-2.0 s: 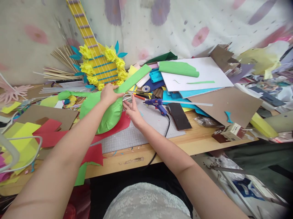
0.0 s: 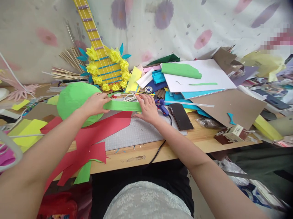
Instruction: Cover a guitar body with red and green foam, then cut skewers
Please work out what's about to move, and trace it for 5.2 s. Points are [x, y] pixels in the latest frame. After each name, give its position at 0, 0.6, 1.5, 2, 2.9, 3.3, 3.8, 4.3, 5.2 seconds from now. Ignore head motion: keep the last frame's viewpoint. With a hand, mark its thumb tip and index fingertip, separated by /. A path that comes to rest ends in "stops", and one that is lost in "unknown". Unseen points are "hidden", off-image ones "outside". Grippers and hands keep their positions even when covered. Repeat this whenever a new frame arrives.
green foam-covered guitar body: [81, 102] [89, 110] [96, 108] stops
blue hot glue gun: [160, 104] [160, 104] [160, 104] [158, 104] [145, 108] [140, 110] [138, 110] stops
left hand: [108, 111]/[112, 102] [129, 115]/[130, 107] [122, 113]/[123, 111] [125, 115]/[126, 113] [127, 117]/[129, 114] [127, 117]/[129, 115] [121, 114]/[123, 113] [119, 115]/[123, 108] [119, 115]/[122, 109]
right hand: [136, 113]/[136, 98] [133, 116]/[137, 107] [135, 113]/[137, 105] [158, 109]/[165, 113] [143, 113]/[146, 113] [138, 114]/[141, 112] [135, 114]/[139, 114] stops

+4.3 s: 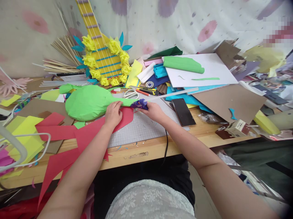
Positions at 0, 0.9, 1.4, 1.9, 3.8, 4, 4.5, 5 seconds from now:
blue hot glue gun: [141, 105] [139, 105] [143, 105] [139, 104] hidden [141, 103] [164, 95] [162, 97]
left hand: [119, 111]/[123, 103] [119, 111]/[123, 104] [119, 111]/[122, 104] [119, 111]/[122, 104] [125, 109]/[125, 97] [125, 109]/[124, 97] [128, 107]/[131, 97] [129, 106]/[129, 99]

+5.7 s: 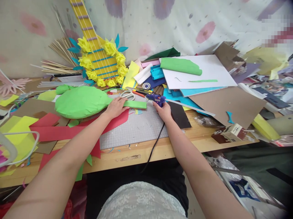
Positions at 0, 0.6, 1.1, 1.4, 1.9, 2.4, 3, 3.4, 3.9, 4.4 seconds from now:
green foam-covered guitar body: [87, 102] [88, 103] [77, 96] [74, 96] [84, 88] [56, 57] [119, 30] [148, 70] [146, 77] [145, 76]
blue hot glue gun: [157, 99] [157, 99] [157, 99] [157, 99] [151, 103] [153, 101] [172, 96] [178, 94] [151, 103] [145, 105]
left hand: [129, 107]/[128, 100] [128, 110]/[129, 98] [120, 110]/[124, 100] [118, 111]/[124, 102] [111, 110]/[120, 108] [108, 103]/[117, 103] [127, 107]/[131, 111] [127, 104]/[130, 109] [121, 109]/[113, 99] [121, 114]/[116, 103]
right hand: [153, 102]/[155, 103] [154, 102]/[155, 103] [153, 102]/[155, 103] [153, 102]/[155, 103] [148, 106]/[150, 106] [150, 104]/[151, 106] [169, 96]/[165, 100] [175, 95]/[170, 98] [148, 105]/[149, 109] [142, 109]/[144, 112]

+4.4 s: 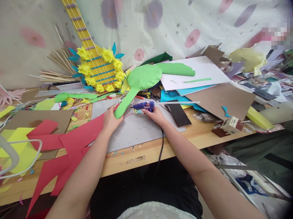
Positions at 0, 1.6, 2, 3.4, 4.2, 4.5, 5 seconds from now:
blue hot glue gun: [145, 106] [149, 103] hidden [132, 113] stops
left hand: [122, 117]/[116, 106] [129, 106]/[123, 100] [123, 100]/[118, 98] [113, 112]/[114, 110] stops
right hand: [142, 110]/[145, 113] [145, 105]/[148, 107] unknown

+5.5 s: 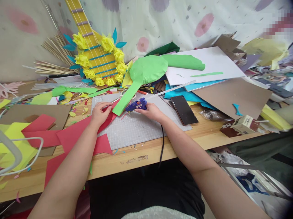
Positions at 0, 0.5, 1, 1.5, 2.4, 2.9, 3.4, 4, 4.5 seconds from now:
blue hot glue gun: [138, 105] [136, 106] [140, 103] [138, 104] [140, 102] [144, 98] [146, 96] [153, 93] [154, 94]
left hand: [111, 107]/[113, 105] [110, 107]/[113, 105] [114, 107]/[116, 106] [117, 110]/[119, 107] [118, 109]/[118, 106] [118, 109]/[118, 107] [118, 109]/[118, 107] [118, 109]/[118, 107] [115, 104]/[117, 104]
right hand: [134, 110]/[137, 109] [133, 112]/[136, 110] [136, 107]/[141, 109] [134, 110]/[138, 109] [137, 107]/[139, 105] [141, 103]/[143, 102] [142, 100]/[144, 98] [148, 97]/[151, 96] [150, 98]/[156, 98]

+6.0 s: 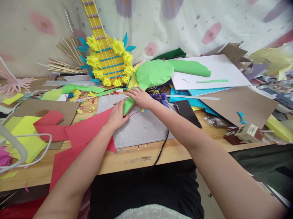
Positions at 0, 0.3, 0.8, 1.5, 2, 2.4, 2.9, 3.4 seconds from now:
left hand: [127, 115]/[127, 100] [129, 114]/[126, 104] [129, 110]/[126, 105] [115, 103]/[115, 102] [118, 104]/[118, 107] [124, 115]/[122, 107] [121, 116]/[122, 108] [125, 111]/[116, 102]
right hand: [134, 102]/[126, 95] [132, 105]/[126, 99] [130, 108]/[125, 100] [127, 102]/[123, 98] [126, 115]/[117, 103] [124, 115]/[118, 106] [126, 107]/[120, 103] [120, 103]/[117, 102]

